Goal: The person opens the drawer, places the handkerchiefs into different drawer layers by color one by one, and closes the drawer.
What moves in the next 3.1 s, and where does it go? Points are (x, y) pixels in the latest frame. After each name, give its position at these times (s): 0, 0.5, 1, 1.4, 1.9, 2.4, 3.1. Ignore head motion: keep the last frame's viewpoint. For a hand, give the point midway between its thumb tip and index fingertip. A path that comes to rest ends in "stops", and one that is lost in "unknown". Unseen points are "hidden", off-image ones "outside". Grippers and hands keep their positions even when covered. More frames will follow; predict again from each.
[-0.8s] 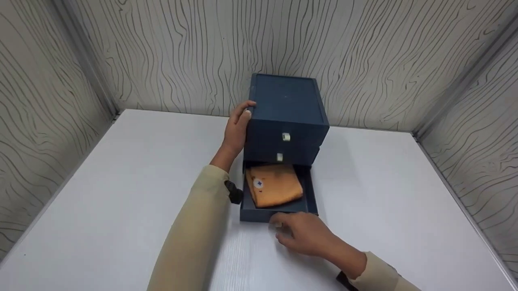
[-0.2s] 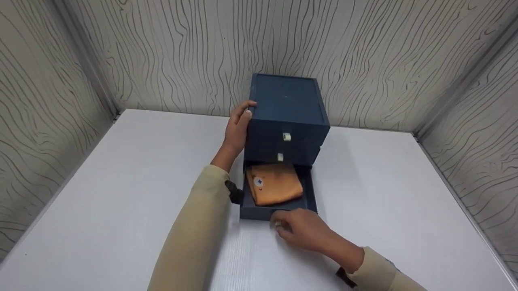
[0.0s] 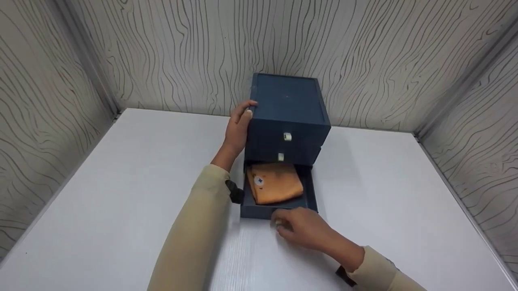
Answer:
dark blue plastic drawer: (279, 204) (279, 200) (279, 198) (279, 192) (279, 187) (278, 178) (277, 169)
right hand: (281, 234) (281, 229) (280, 227) (280, 220) (282, 210) (282, 199) (281, 188)

